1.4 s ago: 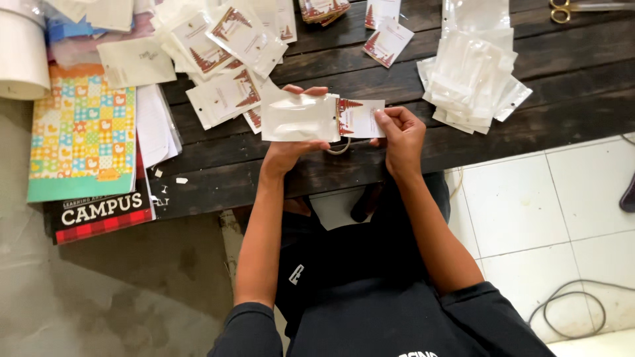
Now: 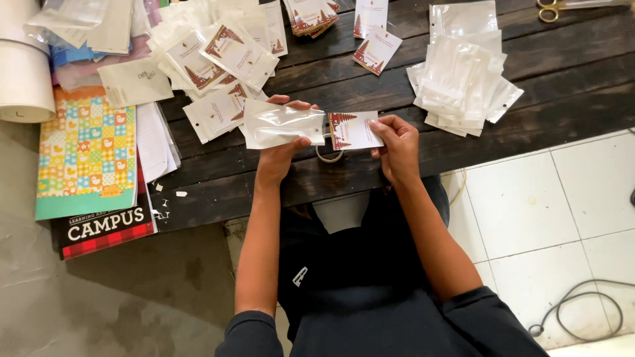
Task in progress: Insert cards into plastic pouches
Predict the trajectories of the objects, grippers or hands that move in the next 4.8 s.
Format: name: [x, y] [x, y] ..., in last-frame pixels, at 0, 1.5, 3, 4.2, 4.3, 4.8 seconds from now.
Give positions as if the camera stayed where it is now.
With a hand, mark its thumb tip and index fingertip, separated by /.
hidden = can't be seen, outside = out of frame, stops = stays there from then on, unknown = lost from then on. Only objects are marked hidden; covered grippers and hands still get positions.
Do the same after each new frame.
white card with red tree print: [355, 130] [343, 135] [344, 140] [319, 151] [318, 150] [331, 137]
clear plastic pouch: [284, 125] [289, 127] [291, 124] [276, 110] [276, 110] [313, 88]
left hand: [314, 140]/[287, 96] [327, 157]/[302, 96] [319, 156]/[300, 98] [301, 139]/[312, 106] [305, 141]/[313, 109] [292, 113]/[306, 124]
right hand: [373, 122]/[373, 124] [362, 128]/[364, 131] [347, 137]/[347, 140] [322, 153]/[323, 158] [320, 152]/[321, 157] [334, 142]/[332, 149]

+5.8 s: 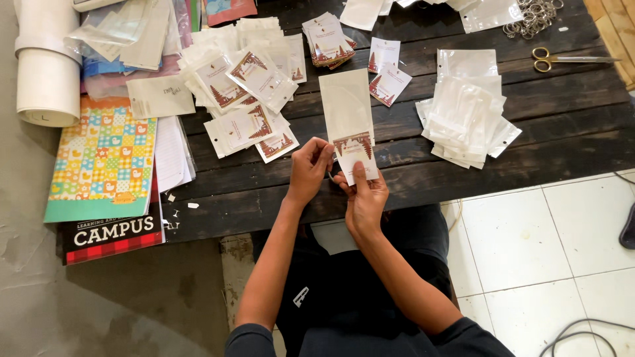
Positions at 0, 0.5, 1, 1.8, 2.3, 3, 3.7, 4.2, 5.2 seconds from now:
white card with red tree print: [355, 159] [355, 151] [352, 148] [349, 125] [350, 125] [327, 155] [334, 150] [331, 146] [315, 136]
clear plastic pouch: [347, 111] [337, 107] [317, 115] [341, 118] [344, 122] [298, 117] [297, 116] [300, 114] [303, 120]
left hand: [331, 144]/[332, 155] [333, 146]/[334, 155] [328, 143]/[328, 162] [326, 126]/[322, 132] [325, 125]/[322, 130] [291, 125]/[325, 105] [309, 142]/[335, 112] [317, 150]/[339, 115] [295, 132]/[333, 115]
right hand: [359, 162]/[353, 163] [357, 154]/[354, 158] [353, 152]/[353, 157] [366, 122]/[363, 125] [368, 121]/[366, 124] [346, 140]/[344, 150] [342, 158]/[345, 170] [344, 155]/[344, 163] [327, 158]/[327, 160]

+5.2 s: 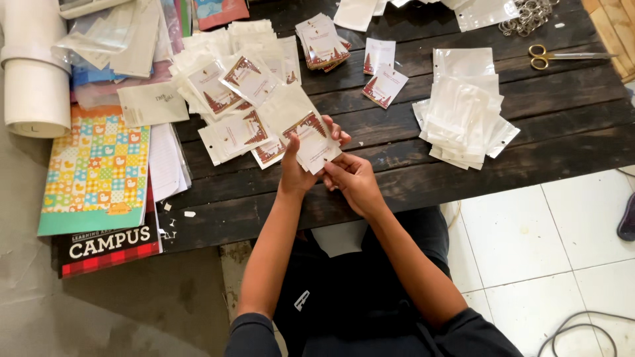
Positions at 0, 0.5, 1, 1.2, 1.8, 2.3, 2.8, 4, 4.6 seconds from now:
white card with red tree print: [312, 142] [310, 137] [313, 133] [321, 137] [313, 129] [308, 120] [315, 118] [221, 97] [191, 72]
clear plastic pouch: [300, 126] [302, 122] [305, 120] [314, 124] [311, 125] [310, 124] [316, 125] [233, 96] [199, 72]
left hand: [291, 138]/[330, 120] [300, 138]/[329, 127] [304, 136]/[339, 119] [306, 141]/[339, 110] [319, 136]/[340, 119] [314, 132]/[337, 118] [303, 130]/[344, 124] [263, 104]/[260, 95] [322, 94]/[328, 103]
right hand: [325, 164]/[325, 166] [322, 160]/[323, 165] [325, 157]/[327, 161] [332, 159]/[335, 163] [327, 156]/[345, 164] [326, 150]/[343, 157] [325, 144]/[358, 137] [352, 136]/[353, 128] [351, 136]/[351, 129]

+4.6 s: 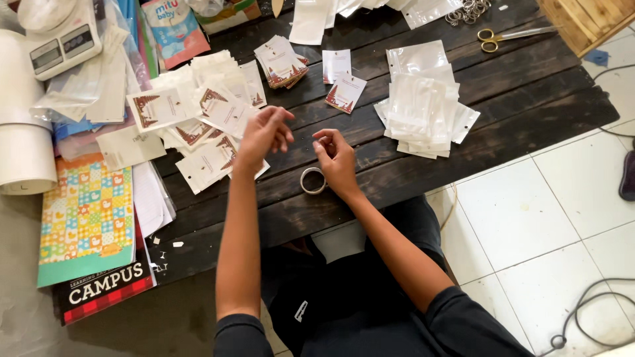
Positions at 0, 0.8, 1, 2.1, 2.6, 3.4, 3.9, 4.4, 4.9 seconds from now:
clear plastic pouch: hidden [421, 108] [425, 112] [295, 136] [307, 138] [420, 124] [315, 120] [314, 141] [315, 147]
clear plastic pouch: hidden [425, 104] [428, 108] [306, 134] [310, 136] [435, 87] stops
left hand: [282, 109]/[291, 116] [300, 137]/[300, 142] [301, 138]/[301, 142] [300, 142]/[298, 143] [292, 139]/[303, 144] [299, 141]/[308, 140] [305, 148]/[309, 153] [305, 147]/[303, 162] [307, 151]/[303, 162]
right hand: [318, 143]/[316, 137] [395, 124]/[404, 109] [415, 113]/[414, 118] [316, 149]/[322, 139] [323, 149]/[325, 149] [435, 112]/[447, 103] [328, 138]/[333, 139] [301, 164]/[315, 159] [311, 155]/[310, 160]

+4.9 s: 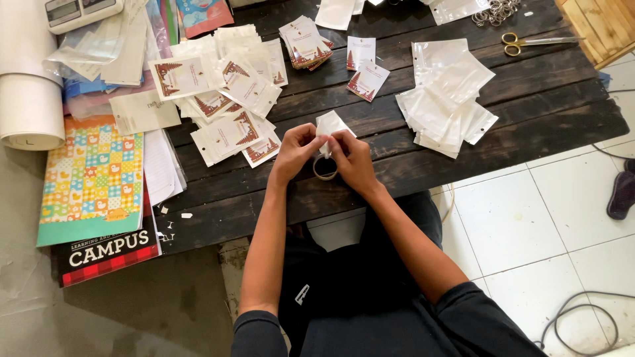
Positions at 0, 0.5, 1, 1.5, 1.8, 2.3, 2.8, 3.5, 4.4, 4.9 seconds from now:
clear plastic pouch: [334, 132] [337, 122] [335, 124] [323, 125] [333, 129] [336, 134] [332, 144] [346, 137] [309, 145] [277, 129]
left hand: [326, 135]/[320, 145] [315, 137]/[310, 148] [322, 134]/[328, 125] [320, 129]/[318, 134] [327, 136]/[323, 144] [325, 142]/[318, 150] [326, 147]/[320, 153] [295, 149]/[324, 153] [290, 147]/[335, 140] [248, 124]/[286, 122]
right hand: [330, 139]/[328, 144] [332, 141]/[334, 145] [319, 154]/[321, 157] [344, 128]/[354, 121] [355, 124]/[355, 127] [334, 150]/[335, 114] [335, 169]/[327, 119] [367, 136]/[339, 110] [349, 105]/[342, 106] [366, 89]/[381, 67]

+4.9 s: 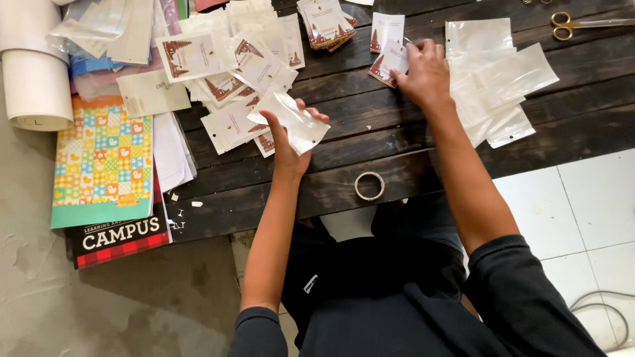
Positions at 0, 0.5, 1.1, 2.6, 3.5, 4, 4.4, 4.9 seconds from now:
clear plastic pouch: [291, 118] [279, 120] [277, 120] [280, 119] [283, 117] [285, 106] [291, 104] [293, 107]
white card with red tree print: [391, 65] [374, 102] [338, 135] [334, 126] [335, 130] [323, 126] [314, 124] [304, 118]
left hand: [260, 112]/[301, 110] [247, 119]/[288, 104] [261, 113]/[290, 104] [290, 119]/[295, 95] [306, 138]/[296, 88] [320, 130]/[318, 93] [323, 134]/[327, 100] [295, 127]/[333, 102]
right hand: [390, 72]/[408, 48] [394, 102]/[396, 101] [355, 129]/[358, 130] [355, 124]/[358, 130] [333, 127]/[337, 135] [330, 129]/[322, 134] [328, 138]/[328, 150] [317, 139]/[334, 128]

